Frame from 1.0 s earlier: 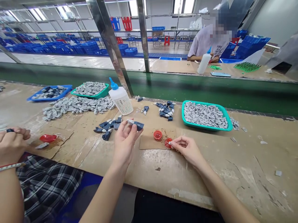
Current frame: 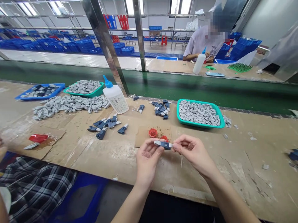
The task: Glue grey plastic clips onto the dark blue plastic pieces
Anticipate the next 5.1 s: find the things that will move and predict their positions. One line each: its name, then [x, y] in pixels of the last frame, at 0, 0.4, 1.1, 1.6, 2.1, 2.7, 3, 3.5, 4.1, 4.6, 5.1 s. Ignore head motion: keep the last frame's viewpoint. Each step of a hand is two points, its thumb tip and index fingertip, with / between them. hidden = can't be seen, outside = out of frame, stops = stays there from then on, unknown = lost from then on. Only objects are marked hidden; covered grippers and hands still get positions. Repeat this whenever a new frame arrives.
dark blue plastic piece: [163, 144] [169, 148] [128, 132] hidden hidden hidden hidden hidden hidden hidden hidden
small grey plastic clip: [171, 146] [174, 149] [130, 135] hidden hidden hidden hidden hidden hidden hidden hidden
dark blue plastic piece: [141, 108] [141, 108] [141, 108] [141, 108] [141, 111] [142, 109] [135, 109] [155, 141] [166, 146] [157, 137] [98, 130]
small grey plastic clip: hidden hidden hidden hidden hidden [165, 139] [164, 140] [172, 140] [170, 147] [160, 142] hidden
left hand: [163, 147]/[158, 142] [171, 149]/[166, 144] [134, 137]/[126, 126] [126, 119]/[133, 109] [141, 112]/[145, 112] [145, 112]/[145, 110] [132, 105]/[136, 104] [154, 142]/[151, 136] [167, 148]/[166, 141] [158, 142]/[155, 130] [101, 134]/[100, 123]
right hand: [172, 145]/[174, 146] [172, 147]/[174, 147] [187, 112]/[187, 111] [189, 107]/[190, 111] [189, 128]/[184, 129] [165, 138]/[167, 141] [164, 138]/[166, 142] [173, 138]/[174, 142] [169, 144]/[173, 146] [173, 137]/[170, 142] [148, 116]/[149, 117]

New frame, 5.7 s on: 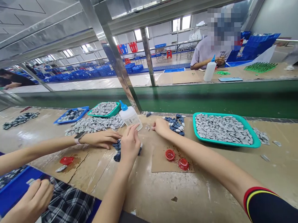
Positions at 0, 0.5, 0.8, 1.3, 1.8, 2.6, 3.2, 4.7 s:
dark blue plastic piece: hidden [168, 116] [162, 114] [152, 143] [158, 169] [192, 179] [181, 165] hidden
small grey plastic clip: [153, 128] [199, 144] [195, 158] [186, 163] [193, 162] [200, 181] [186, 170] hidden
left hand: [137, 132]/[141, 124] [168, 121]/[171, 116] [163, 114]/[163, 113] [154, 148]/[151, 141] [163, 171]/[161, 163] [196, 183]/[193, 173] [188, 171]/[180, 154] [169, 125]/[172, 125]
right hand: [152, 127]/[153, 126] [199, 144]/[200, 146] [196, 158]/[198, 160] [186, 164]/[188, 166] [195, 163]/[196, 165] [200, 185]/[203, 184] [201, 156]/[201, 162] [200, 159]/[201, 162]

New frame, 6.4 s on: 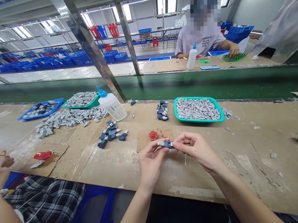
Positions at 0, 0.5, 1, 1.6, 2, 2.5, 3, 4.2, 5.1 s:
dark blue plastic piece: [166, 144] [164, 143] [100, 138] hidden hidden hidden hidden hidden hidden
small grey plastic clip: [172, 144] [169, 146] [104, 138] hidden hidden hidden hidden hidden hidden
dark blue plastic piece: hidden hidden hidden hidden [161, 110] [131, 117] [149, 141] [154, 145] hidden
small grey plastic clip: hidden hidden hidden hidden [168, 139] [165, 141] [169, 140] [159, 148] hidden
left hand: [169, 147]/[166, 140] [170, 149]/[164, 134] [102, 142]/[100, 129] [132, 119]/[138, 112] [160, 117]/[162, 115] [131, 116]/[132, 112] [151, 143]/[148, 137] [155, 148]/[152, 135] [102, 141]/[92, 129]
right hand: [171, 146]/[175, 145] [171, 141]/[173, 143] [184, 110]/[186, 111] [185, 116]/[186, 116] [167, 138]/[169, 140] [165, 141]/[168, 143] [170, 141]/[171, 143] [157, 138]/[162, 145] [136, 116]/[139, 119]

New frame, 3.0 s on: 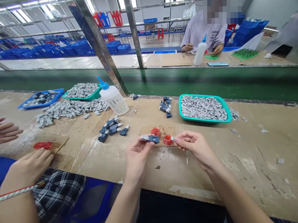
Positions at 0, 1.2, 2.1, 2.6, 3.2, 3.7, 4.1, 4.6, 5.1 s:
dark blue plastic piece: [152, 139] [157, 143] hidden hidden hidden hidden hidden hidden hidden
small grey plastic clip: [173, 138] [163, 146] hidden hidden hidden hidden hidden hidden hidden
dark blue plastic piece: hidden hidden hidden hidden [152, 103] [136, 132] [135, 138] [162, 146] [169, 146]
small grey plastic clip: hidden hidden hidden [183, 125] [175, 137] [171, 140] [168, 141] [170, 146] [172, 149]
left hand: [154, 141]/[151, 133] [158, 146]/[155, 132] [102, 135]/[92, 121] [153, 111]/[160, 108] [153, 107]/[154, 102] [135, 132]/[136, 128] [133, 139]/[134, 134] [162, 147]/[160, 141] [170, 149]/[168, 141]
right hand: [174, 139]/[175, 142] [161, 136]/[165, 144] [138, 111]/[141, 114] [184, 127]/[184, 126] [178, 137]/[176, 138] [172, 140]/[173, 141] [169, 141]/[170, 142] [173, 148]/[173, 148] [173, 151]/[177, 152]

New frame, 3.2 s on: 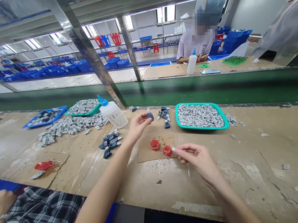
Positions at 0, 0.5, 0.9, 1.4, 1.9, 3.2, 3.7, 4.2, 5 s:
dark blue plastic piece: [150, 115] [136, 145] [135, 152] [162, 159] [168, 159] hidden hidden hidden hidden
small grey plastic clip: [174, 149] [171, 151] [168, 152] [169, 159] [172, 162] hidden hidden hidden hidden
dark blue plastic piece: hidden hidden hidden hidden hidden hidden [162, 110] [149, 123] [142, 157]
left hand: [152, 119]/[152, 114] [135, 146]/[136, 141] [133, 153]/[134, 148] [162, 161]/[160, 154] [169, 162]/[167, 154] [116, 138]/[119, 127] [159, 116]/[163, 116] [146, 123]/[149, 119] [143, 160]/[140, 153]
right hand: [176, 149]/[175, 150] [172, 152]/[173, 152] [169, 153]/[171, 153] [172, 162]/[173, 161] [172, 164]/[177, 165] [191, 119]/[189, 118] [192, 114]/[189, 114] [183, 144]/[187, 147] [168, 152]/[171, 153]

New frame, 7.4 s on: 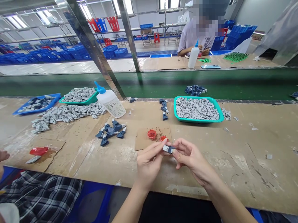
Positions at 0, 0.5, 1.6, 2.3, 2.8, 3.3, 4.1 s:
dark blue plastic piece: [168, 149] [164, 141] hidden hidden hidden hidden hidden
small grey plastic clip: [172, 151] [166, 145] hidden hidden hidden hidden hidden
bunch of dark blue plastic pieces: [196, 90] [196, 90] [196, 90] [170, 85] [163, 93] [160, 106] [160, 106]
left hand: [165, 151]/[168, 141] [169, 148]/[165, 130] [119, 106]/[122, 93] [171, 92]/[172, 85] [165, 94]/[167, 93] [166, 83]/[168, 87] [154, 98]/[153, 96]
right hand: [172, 151]/[175, 150] [172, 146]/[168, 148] [185, 109]/[183, 110] [201, 112]/[197, 114] [204, 128]/[202, 128] [202, 130]/[200, 129] [204, 130]/[200, 132]

